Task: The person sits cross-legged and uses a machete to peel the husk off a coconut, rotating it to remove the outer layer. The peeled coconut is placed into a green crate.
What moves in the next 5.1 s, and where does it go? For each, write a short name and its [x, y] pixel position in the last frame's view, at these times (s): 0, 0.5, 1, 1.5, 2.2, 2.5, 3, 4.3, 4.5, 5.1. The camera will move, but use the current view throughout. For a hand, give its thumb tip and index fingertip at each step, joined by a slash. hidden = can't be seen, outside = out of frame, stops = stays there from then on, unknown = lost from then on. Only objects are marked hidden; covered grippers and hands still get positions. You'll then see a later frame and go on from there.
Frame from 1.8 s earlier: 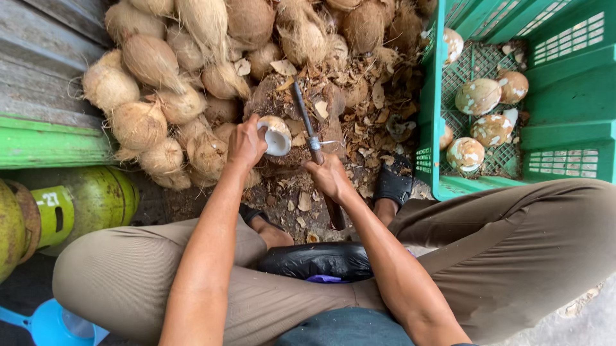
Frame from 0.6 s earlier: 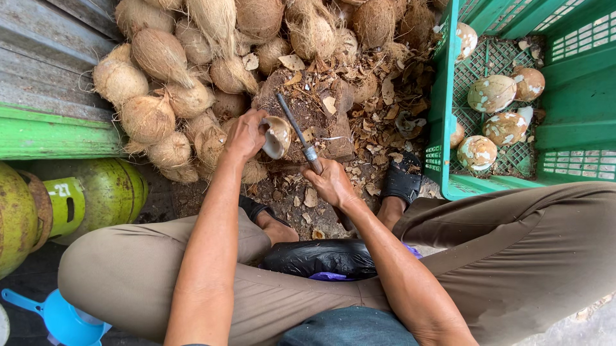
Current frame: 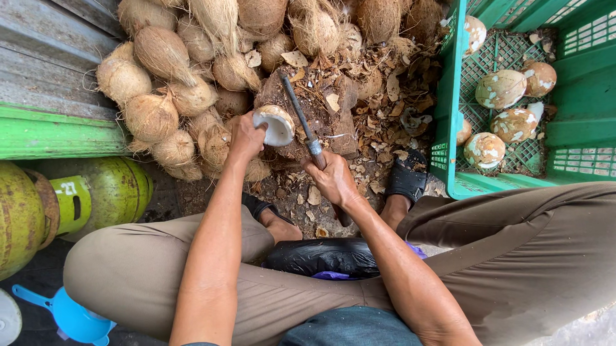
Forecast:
coconut half with white flesh: [274, 126] [278, 134] [279, 132] [279, 134] [282, 136] [276, 128] stops
right hand: [303, 162]/[319, 175] [308, 163]/[321, 175] [308, 173]/[313, 183] [309, 172]/[316, 183] [310, 163]/[315, 172] [306, 168]/[319, 178] [298, 165]/[312, 176] [304, 152]/[313, 167] [297, 159]/[305, 171] [305, 169]/[316, 185]

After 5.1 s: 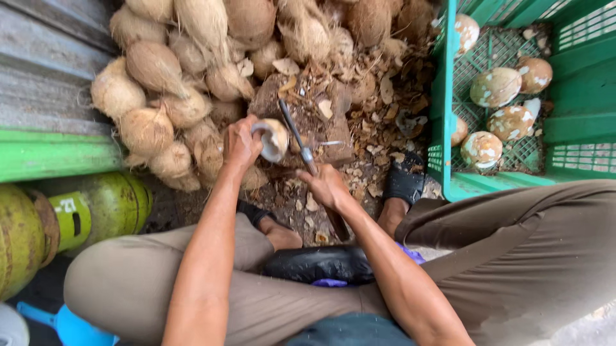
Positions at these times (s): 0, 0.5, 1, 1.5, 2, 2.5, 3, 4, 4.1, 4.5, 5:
machete with wooden handle: [307, 156] [322, 164] [317, 174] [310, 168] [313, 159] [320, 158] [322, 154] [315, 151] [322, 161] [330, 146] [324, 148]
coconut half with white flesh: [271, 139] [283, 148] [278, 152] [275, 145] [275, 142] [280, 150] [278, 141] [274, 142] [273, 150] [269, 138] [268, 133]
left hand: [257, 133]/[261, 131] [272, 134]/[272, 129] [264, 136]/[263, 132] [261, 138]/[262, 124] [260, 135]/[262, 122] [262, 136]/[264, 125] [260, 133]/[262, 121] [256, 139]/[256, 124] [255, 143]/[250, 115] [297, 150]/[276, 125] [254, 128]/[241, 116]
right hand: [301, 179]/[314, 194] [313, 177]/[325, 187] [310, 188]/[324, 198] [301, 182]/[316, 195] [306, 177]/[315, 188] [309, 172]/[320, 186] [317, 174]/[323, 185] [309, 174]/[323, 187] [312, 170]/[322, 182] [320, 161]/[329, 174] [313, 163]/[328, 175]

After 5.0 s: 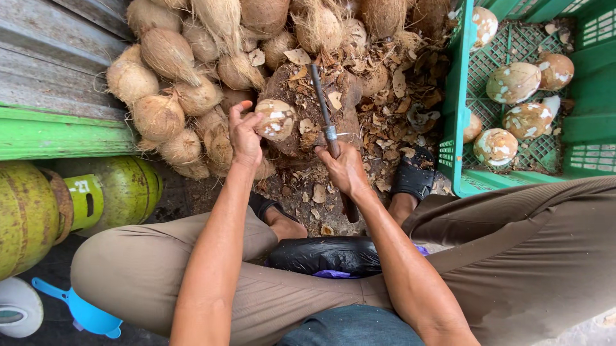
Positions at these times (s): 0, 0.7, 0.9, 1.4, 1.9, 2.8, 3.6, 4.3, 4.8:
machete with wooden handle: [330, 135] [328, 141] [319, 149] [321, 142] [321, 139] [330, 138] [325, 146] [317, 144] [315, 153]
coconut half with white flesh: [275, 119] [289, 114] [286, 120] [287, 113] [287, 113] [289, 119] [288, 126] [285, 122] [287, 127]
left hand: [261, 113]/[249, 101] [285, 103]/[272, 98] [281, 105]/[269, 100] [278, 99]/[271, 88] [274, 101]/[267, 91] [278, 110]/[274, 100] [277, 112]/[273, 101] [279, 114]/[272, 103] [265, 98]/[272, 120]
right hand: [319, 149]/[333, 162] [316, 154]/[329, 168] [310, 160]/[326, 172] [309, 154]/[324, 169] [309, 152]/[323, 167] [316, 153]/[326, 165] [314, 158]/[321, 169] [313, 166]/[315, 174] [310, 163]/[318, 156]

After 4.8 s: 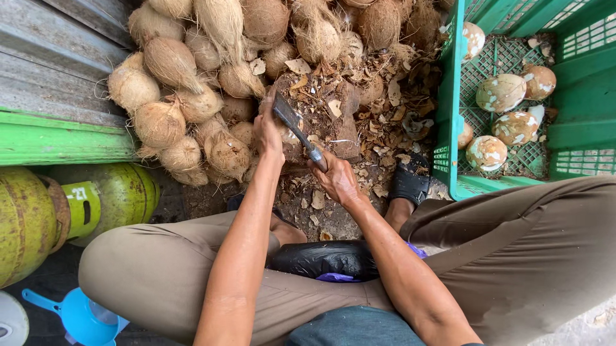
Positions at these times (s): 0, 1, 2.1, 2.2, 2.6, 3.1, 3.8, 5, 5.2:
machete with wooden handle: [315, 155] [331, 141] [331, 143] [326, 150] [315, 156] [323, 159] [317, 165] [326, 153] [334, 138]
left hand: [266, 100]/[272, 123] [276, 111]/[267, 101] [281, 118]/[276, 106] [282, 117]/[273, 105] [283, 121]/[275, 109] [286, 123]/[274, 110] [289, 124]/[274, 111] [277, 109]/[273, 97] [260, 107]/[268, 94]
right hand: [311, 164]/[317, 157] [313, 156]/[319, 167] [320, 157]/[331, 173] [315, 162]/[320, 174] [315, 174]/[324, 181] [313, 170]/[317, 181] [307, 174]/[322, 186] [314, 161]/[315, 165] [321, 150]/[330, 162]

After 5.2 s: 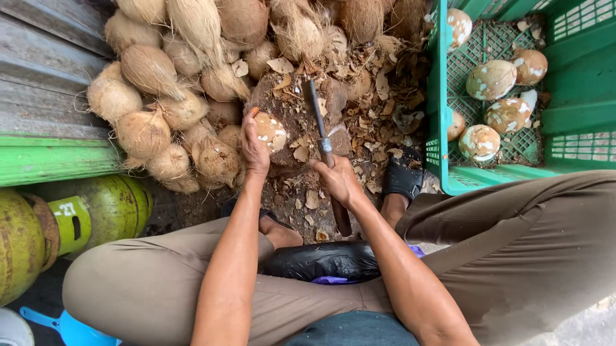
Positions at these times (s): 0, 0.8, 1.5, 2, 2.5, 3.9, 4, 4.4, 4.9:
machete with wooden handle: [324, 147] [316, 150] [313, 162] [317, 167] [317, 162] [312, 167] [323, 164] [341, 155] [346, 144]
coconut half with white flesh: [269, 133] [275, 138] [284, 143] [279, 146] [275, 143] [264, 151] [258, 151] [259, 161] [243, 136]
left hand: [246, 118]/[254, 103] [272, 126]/[253, 104] [272, 118]/[258, 109] [267, 123]/[276, 125] [267, 125]/[276, 129] [255, 122]/[257, 131] [249, 126]/[250, 133] [244, 132]/[241, 132] [219, 111]/[214, 111]
right hand: [311, 160]/[322, 171] [307, 167]/[317, 179] [304, 176]/[318, 188] [308, 177]/[321, 189] [310, 172]/[323, 184] [306, 184]/[322, 193] [318, 182]/[328, 188] [328, 173]/[336, 180] [337, 162]/[345, 169]

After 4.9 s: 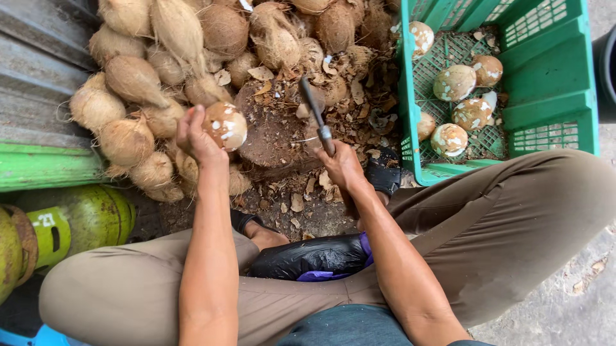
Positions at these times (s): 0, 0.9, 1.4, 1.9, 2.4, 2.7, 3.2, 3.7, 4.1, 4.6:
machete with wooden handle: [324, 136] [310, 133] [264, 164] [257, 191] [312, 141] [313, 135] [303, 130] [328, 110] [298, 155] [317, 136]
coconut half with white flesh: [224, 126] [457, 147] stops
whole brown coconut: [223, 32] [223, 32] [223, 32] [176, 43] [185, 42] [249, 131] [242, 136] [256, 132] [258, 149] [263, 136]
left hand: [201, 107]/[196, 109] [242, 113]/[222, 108] [188, 142]/[152, 144] [208, 85]/[170, 16] [208, 71]/outside [268, 160]/[213, 66] [256, 136]/[219, 116] [278, 155]/[232, 111] [241, 126]/[232, 121] [249, 128]/[233, 122]
right hand: [317, 153]/[325, 159] [295, 150]/[303, 155] [261, 181]/[275, 184] [260, 210]/[276, 211] [297, 163]/[307, 173] [300, 153]/[307, 161] [295, 149]/[306, 156] [313, 138]/[318, 143] [292, 168]/[300, 178] [294, 167]/[299, 181]

